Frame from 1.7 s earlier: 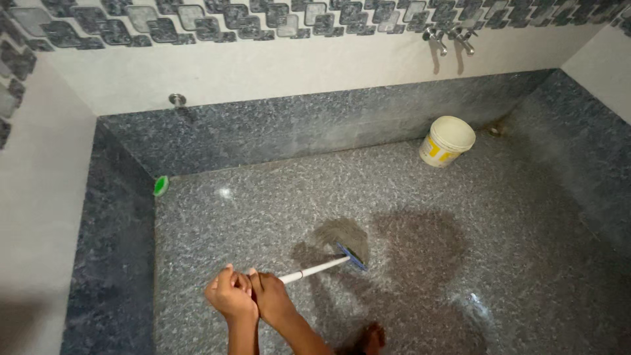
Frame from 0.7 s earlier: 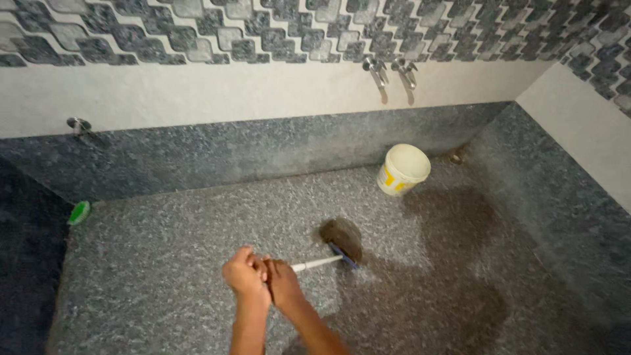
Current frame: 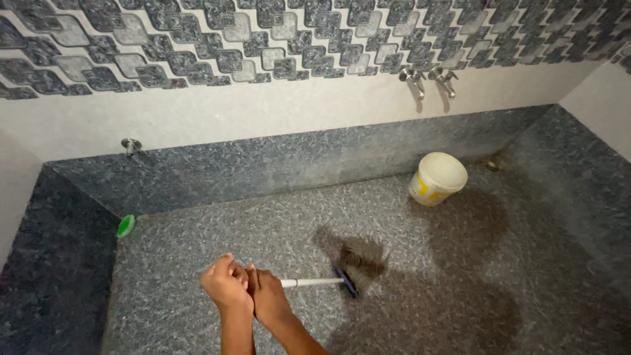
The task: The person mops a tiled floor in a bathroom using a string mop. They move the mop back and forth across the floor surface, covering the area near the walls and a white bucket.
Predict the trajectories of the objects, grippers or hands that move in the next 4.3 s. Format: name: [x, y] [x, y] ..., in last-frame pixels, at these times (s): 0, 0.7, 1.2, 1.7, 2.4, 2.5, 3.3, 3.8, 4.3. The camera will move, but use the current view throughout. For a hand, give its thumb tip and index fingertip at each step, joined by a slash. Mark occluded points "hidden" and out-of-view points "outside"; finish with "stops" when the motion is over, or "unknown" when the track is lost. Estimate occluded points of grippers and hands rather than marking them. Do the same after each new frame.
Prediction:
string mop with white handle and blue clamp: [343, 280] [434, 239] [445, 230] [400, 250] [425, 242] [441, 238] [486, 211] [469, 227] [482, 217]
left hand: [228, 255]/[229, 272] [330, 240]/[337, 252] [359, 230]/[364, 245] [288, 237]/[288, 253] [302, 250]/[311, 259] [321, 240]/[328, 251] [398, 202]/[406, 211] [359, 223]/[365, 237] [383, 217]/[393, 226]
right hand: [251, 268]/[248, 284] [354, 251]/[346, 260] [368, 245]/[366, 257] [309, 251]/[306, 271] [325, 256]/[324, 274] [344, 247]/[340, 265] [408, 216]/[401, 232] [372, 249]/[370, 249] [387, 237]/[394, 255]

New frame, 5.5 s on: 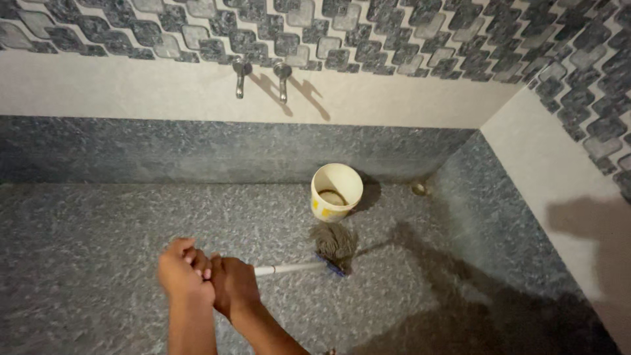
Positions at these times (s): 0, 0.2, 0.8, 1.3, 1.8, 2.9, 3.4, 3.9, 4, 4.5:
string mop with white handle and blue clamp: [329, 264] [305, 275] [319, 282] [395, 252] [416, 247] [349, 269] [408, 253] [451, 243] [449, 244] [388, 275]
left hand: [187, 240]/[183, 256] [140, 255]/[135, 270] [191, 259]/[187, 274] [286, 229]/[287, 243] [323, 232]/[324, 243] [245, 240]/[245, 254] [303, 237]/[307, 249] [384, 230]/[388, 242] [380, 234]/[384, 248] [287, 312]/[294, 338]
right hand: [212, 261]/[213, 274] [169, 283]/[176, 285] [215, 277]/[216, 295] [299, 258]/[303, 257] [329, 261]/[332, 258] [261, 258]/[261, 275] [316, 249]/[319, 267] [385, 246]/[378, 255] [382, 250]/[375, 257] [302, 312]/[303, 331]

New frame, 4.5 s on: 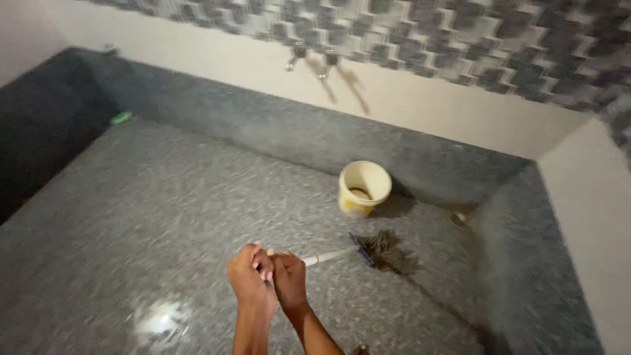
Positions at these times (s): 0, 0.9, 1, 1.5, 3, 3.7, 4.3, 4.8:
string mop with white handle and blue clamp: [360, 249] outside outside outside [68, 202] outside outside outside
left hand: [254, 245]/[253, 266] outside outside outside outside/[10, 286] outside outside outside
right hand: [275, 259]/[271, 274] outside outside outside [47, 281]/[68, 284] outside outside outside

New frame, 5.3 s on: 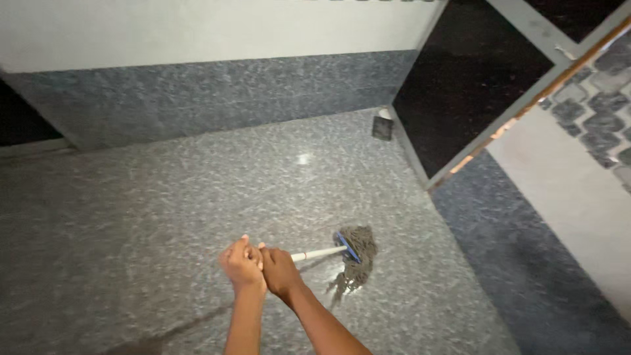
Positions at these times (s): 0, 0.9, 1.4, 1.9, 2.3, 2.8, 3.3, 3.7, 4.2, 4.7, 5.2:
string mop with white handle and blue clamp: [347, 248] [245, 241] [186, 239] [248, 205] [296, 190] [303, 182] [192, 196] [161, 207] [202, 185] [262, 153] [282, 148]
left hand: [243, 237]/[245, 257] [106, 249]/[109, 272] outside/[12, 312] [121, 243]/[129, 264] [199, 209]/[204, 224] [219, 183]/[222, 197] [56, 209]/[58, 231] outside [38, 227]/[45, 244] [152, 173]/[156, 190] [212, 146]/[218, 157]
right hand: [262, 247]/[260, 262] [157, 241]/[152, 267] [49, 283]/[62, 300] [154, 241]/[164, 263] [221, 212]/[223, 231] [239, 196]/[233, 209] [98, 222]/[99, 242] [6, 250]/[22, 274] [73, 222]/[88, 245] [175, 172]/[179, 193] [225, 163]/[220, 172]

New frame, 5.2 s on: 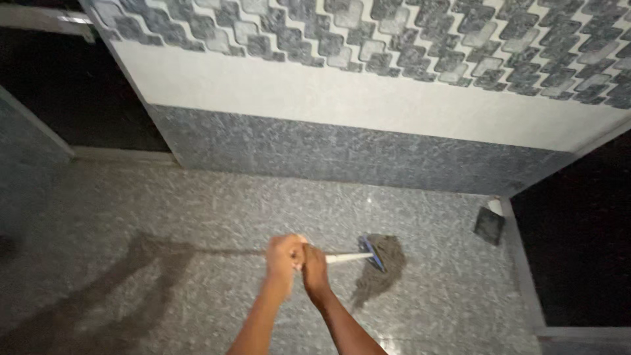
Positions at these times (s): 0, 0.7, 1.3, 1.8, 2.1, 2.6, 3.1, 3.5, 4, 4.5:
string mop with white handle and blue clamp: [373, 254] [198, 238] [163, 257] [234, 233] [287, 222] [340, 214] [305, 212] [216, 218] [147, 229] [164, 223]
left hand: [297, 238]/[300, 253] [68, 196]/[60, 217] outside [96, 232]/[94, 251] [173, 220]/[171, 239] [266, 212]/[268, 227] [229, 182]/[219, 198] [78, 174]/[68, 193] outside [18, 195]/[10, 215]
right hand: [304, 248]/[297, 252] [104, 209]/[100, 234] [26, 251]/[41, 269] [121, 235]/[129, 255] [192, 223]/[193, 242] [280, 223]/[277, 234] [247, 196]/[237, 208] [120, 189]/[118, 213] [37, 202]/[42, 227] [51, 203]/[63, 224]

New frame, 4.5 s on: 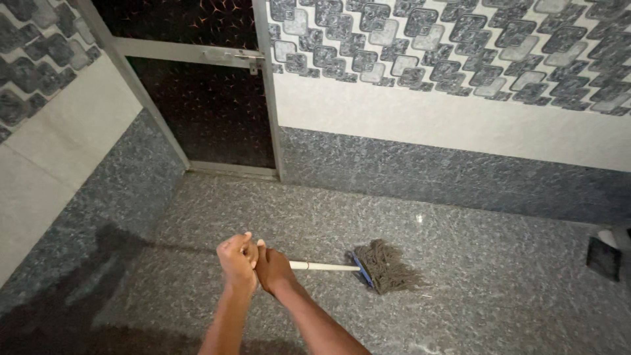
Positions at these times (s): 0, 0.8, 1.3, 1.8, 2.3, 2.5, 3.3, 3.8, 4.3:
string mop with white handle and blue clamp: [360, 268] [391, 265] [459, 263] [510, 258] [486, 260] [450, 265] [421, 275] [500, 306] [573, 326]
left hand: [247, 235]/[243, 254] [279, 235]/[275, 254] [351, 239]/[349, 257] [430, 247]/[436, 257] [380, 232]/[377, 246] [340, 214]/[338, 224] [318, 222]/[311, 233] [397, 238]/[392, 252] [471, 277]/[468, 291]
right hand: [260, 241]/[259, 260] [291, 242]/[287, 262] [365, 245]/[357, 264] [430, 255]/[419, 265] [389, 248]/[381, 259] [354, 231]/[345, 246] [332, 232]/[322, 250] [412, 253]/[396, 270] [478, 290]/[464, 306]

